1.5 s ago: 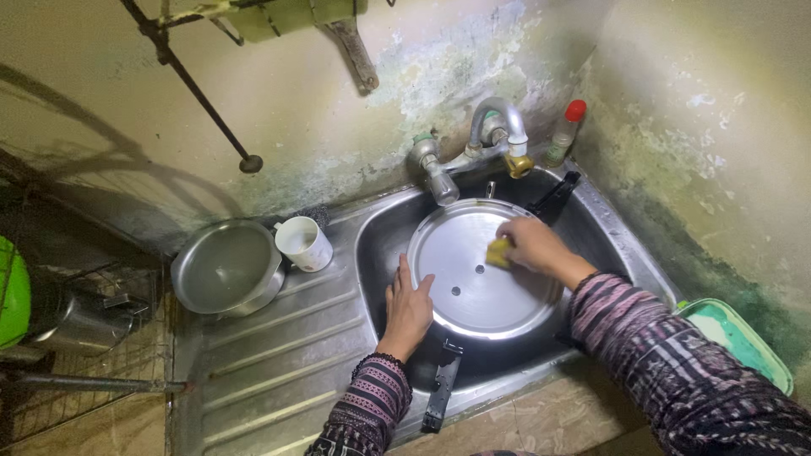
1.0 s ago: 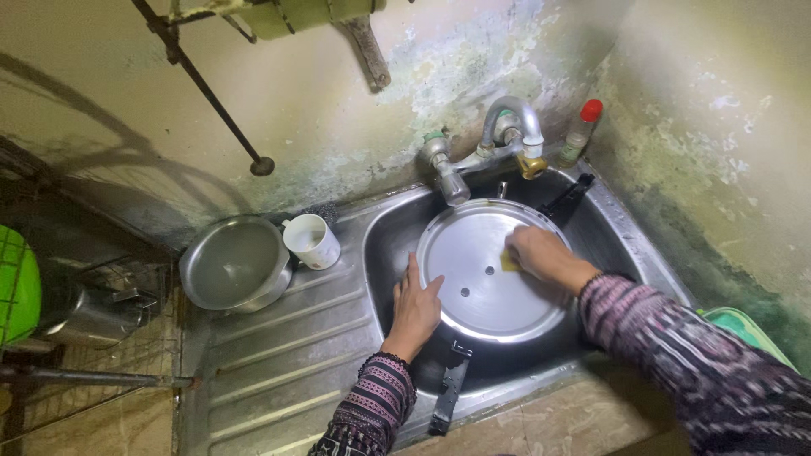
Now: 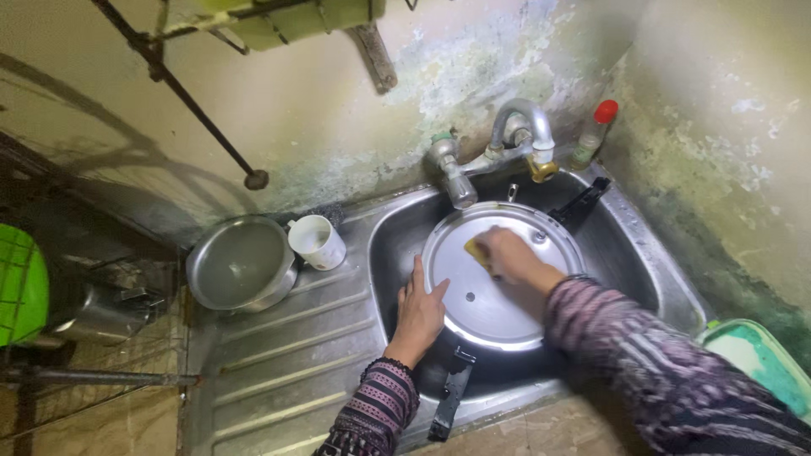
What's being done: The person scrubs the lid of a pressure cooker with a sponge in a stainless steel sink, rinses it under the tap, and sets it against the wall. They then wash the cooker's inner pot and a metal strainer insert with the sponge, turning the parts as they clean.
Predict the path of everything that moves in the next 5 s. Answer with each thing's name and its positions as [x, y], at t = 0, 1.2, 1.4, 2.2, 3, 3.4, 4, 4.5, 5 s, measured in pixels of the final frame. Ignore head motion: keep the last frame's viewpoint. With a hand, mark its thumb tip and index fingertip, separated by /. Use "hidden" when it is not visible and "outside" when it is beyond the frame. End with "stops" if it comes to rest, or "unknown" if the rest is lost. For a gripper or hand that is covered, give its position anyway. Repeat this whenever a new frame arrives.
metal pressure cooker lid with black handle: [503, 275] [505, 290] [505, 290] [542, 286] [518, 317] [505, 309] [502, 295] [508, 302] [508, 302]
yellow and green sponge: [479, 250] [520, 351] [543, 314] [625, 269] [591, 328] [579, 319] [579, 304] [577, 300] [705, 328]
left hand: [437, 305]/[446, 282] [446, 306]/[446, 291] [512, 381]/[494, 349] [537, 288]/[524, 274] [464, 251]/[458, 253] [445, 252]/[444, 258] [438, 250]/[432, 254] [462, 274]/[461, 259] [624, 383]/[641, 359]
right hand: [487, 265]/[477, 248] [525, 343]/[539, 342] [542, 299]/[543, 301] [643, 271]/[632, 265] [599, 316]/[582, 310] [586, 300]/[590, 297] [578, 298]/[587, 290] [576, 304]/[585, 292] [705, 331]/[721, 317]

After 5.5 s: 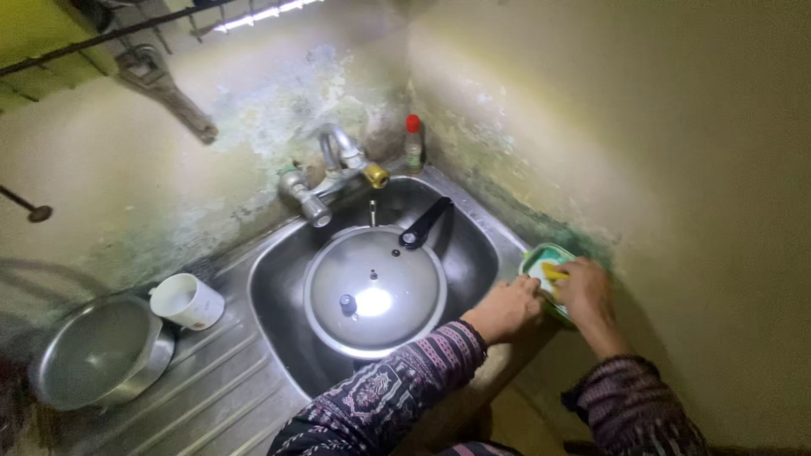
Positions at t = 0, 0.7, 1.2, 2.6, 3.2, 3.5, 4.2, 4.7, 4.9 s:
yellow and green sponge: [553, 272] [399, 307] [361, 322] [342, 276] [382, 292] [361, 263] [360, 273] [353, 273] [349, 271]
left hand: [532, 321]/[531, 310] [362, 300]/[354, 283] [347, 329]/[323, 295] [351, 322]/[338, 291] [350, 319]/[338, 289] [352, 321]/[341, 291] [354, 320]/[340, 289] [356, 318]/[327, 288] [357, 316]/[327, 288]
right hand: [558, 286]/[558, 273] [399, 304]/[398, 291] [373, 327]/[359, 316] [351, 289]/[339, 278] [394, 301]/[377, 285] [374, 273]/[355, 261] [367, 275]/[350, 275] [372, 275]/[366, 279] [365, 278]/[361, 277]

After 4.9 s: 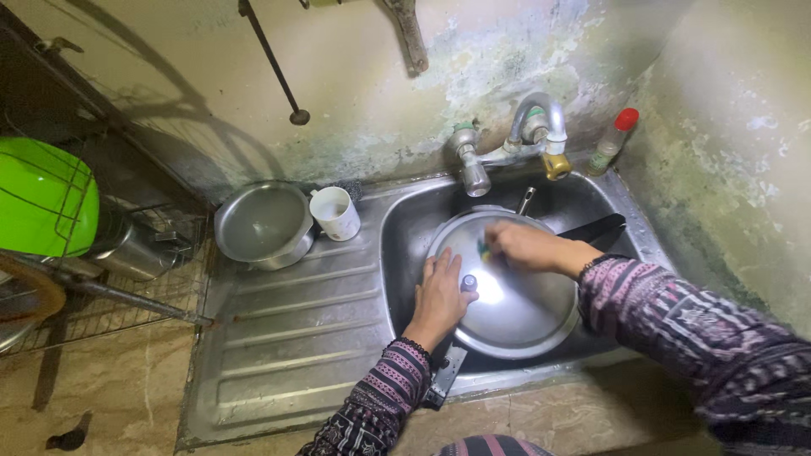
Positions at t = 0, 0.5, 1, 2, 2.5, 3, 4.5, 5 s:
yellow and green sponge: [485, 250] [486, 251] [501, 246] [511, 285] [533, 269] [547, 259] [577, 297] [582, 291]
left hand: [477, 298]/[459, 257] [477, 299]/[474, 260] [477, 298]/[475, 262] [477, 300]/[473, 261] [474, 298]/[472, 261] [476, 298]/[473, 260] [497, 310]/[504, 261] [497, 309]/[506, 261]
right hand: [499, 264]/[495, 261] [513, 261]/[499, 258] [508, 253]/[498, 254] [514, 304]/[502, 281] [536, 294]/[522, 268] [561, 284]/[542, 258] [577, 300]/[574, 281] [579, 296]/[572, 278]

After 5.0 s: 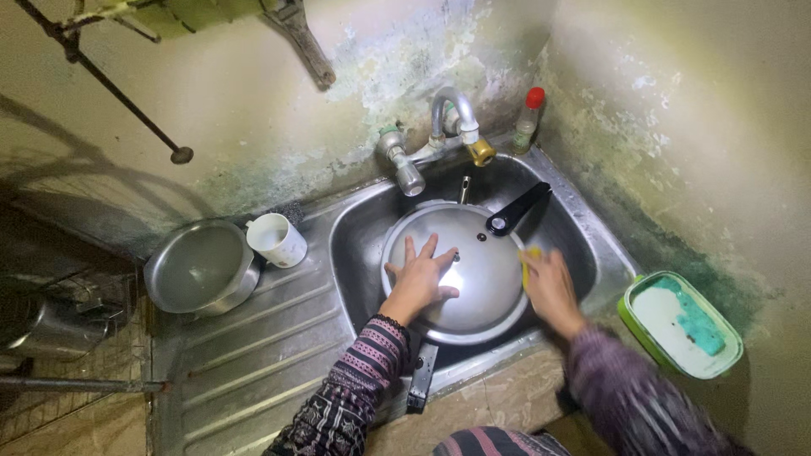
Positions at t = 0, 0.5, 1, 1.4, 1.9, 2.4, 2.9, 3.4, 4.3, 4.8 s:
yellow and green sponge: [530, 265] [529, 293] [502, 341] [527, 307] [526, 242] [505, 263] [478, 293] [448, 326] [450, 326] [467, 296]
left hand: [456, 298]/[455, 251] [458, 298]/[457, 252] [461, 295]/[461, 249] [463, 293]/[461, 246] [461, 297]/[460, 251] [459, 296]/[460, 251] [456, 286]/[458, 249] [460, 284]/[461, 248] [459, 286]/[461, 250] [406, 304]/[386, 282]
right hand: [528, 269]/[519, 254] [529, 292]/[525, 278] [504, 339]/[506, 320] [533, 305]/[531, 287] [522, 246]/[515, 236] [508, 262]/[509, 256] [455, 352]/[436, 334] [462, 351]/[442, 332] [466, 346]/[446, 332] [476, 322]/[459, 299]

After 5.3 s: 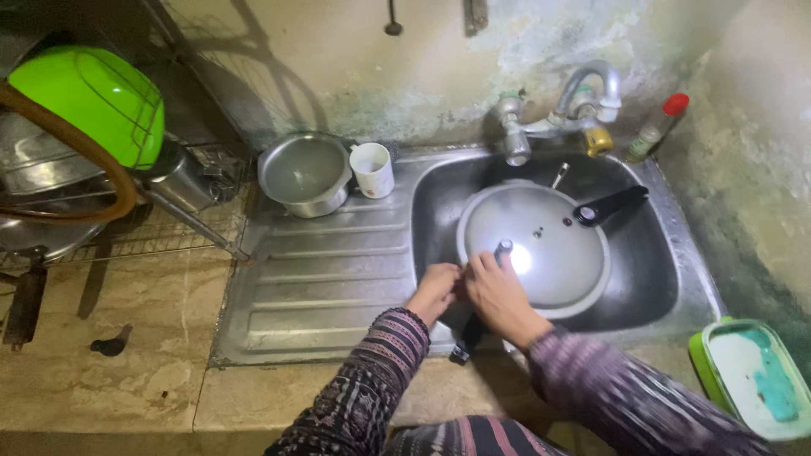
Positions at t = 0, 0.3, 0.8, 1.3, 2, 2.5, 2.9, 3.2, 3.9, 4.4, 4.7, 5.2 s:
yellow and green sponge: hidden hidden hidden [454, 248] [510, 198] [502, 226] [504, 222] [508, 229] [498, 210] [491, 198] [550, 198] [579, 217]
left hand: [462, 272]/[467, 271] [465, 278]/[468, 264] [475, 274]/[463, 256] [462, 275]/[461, 263] [493, 273]/[458, 224] [503, 267]/[464, 216] [501, 268]/[464, 217] [501, 271]/[474, 216] [491, 282]/[459, 206] [503, 278]/[469, 215] [537, 267]/[532, 202] [550, 271]/[552, 210]
right hand: [472, 289]/[472, 273] [464, 247]/[468, 239] [471, 251]/[477, 242] [455, 250]/[454, 243] [516, 199]/[520, 198] [517, 225]/[516, 216] [515, 231]/[510, 229] [515, 227]/[519, 226] [478, 244]/[477, 239] [495, 202]/[491, 194] [552, 196]/[564, 195] [586, 219]/[585, 212]

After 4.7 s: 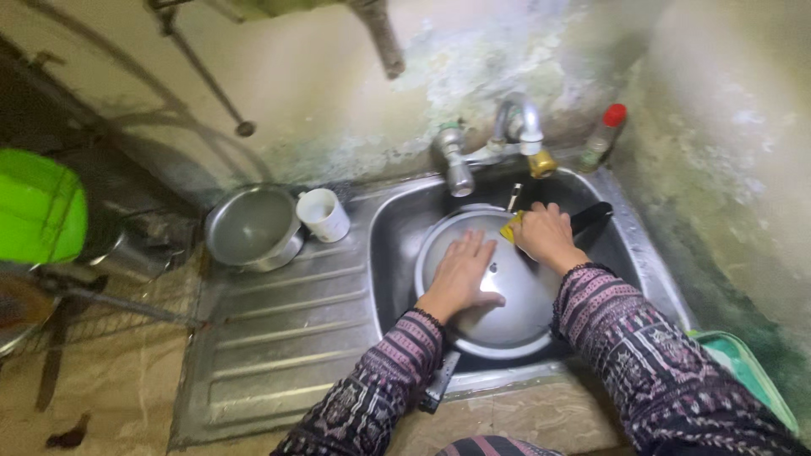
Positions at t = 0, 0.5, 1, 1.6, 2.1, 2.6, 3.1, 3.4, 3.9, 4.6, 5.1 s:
metal pressure cooker lid with black handle: [490, 281] [494, 290] [494, 287] [495, 286] [496, 286] [476, 300] [442, 311] [428, 317] stops
yellow and green sponge: [512, 228] [542, 247] [538, 244] [568, 229] [568, 230] [575, 227] [539, 232] [518, 251] [556, 226] [497, 262] [491, 257]
left hand: [503, 306]/[491, 237] [515, 310]/[512, 243] [515, 307]/[510, 243] [513, 307]/[514, 246] [513, 308]/[515, 247] [533, 297]/[509, 248] [504, 276]/[489, 256] [494, 283]/[481, 258] [487, 277]/[480, 253] stops
right hand: [513, 227]/[526, 223] [549, 248]/[547, 240] [543, 246]/[548, 243] [572, 227]/[579, 232] [569, 231]/[581, 224] [577, 222]/[590, 228] [542, 229]/[555, 232] [521, 248]/[532, 244] [552, 224]/[557, 213] [513, 271]/[506, 260] [501, 275]/[494, 260]

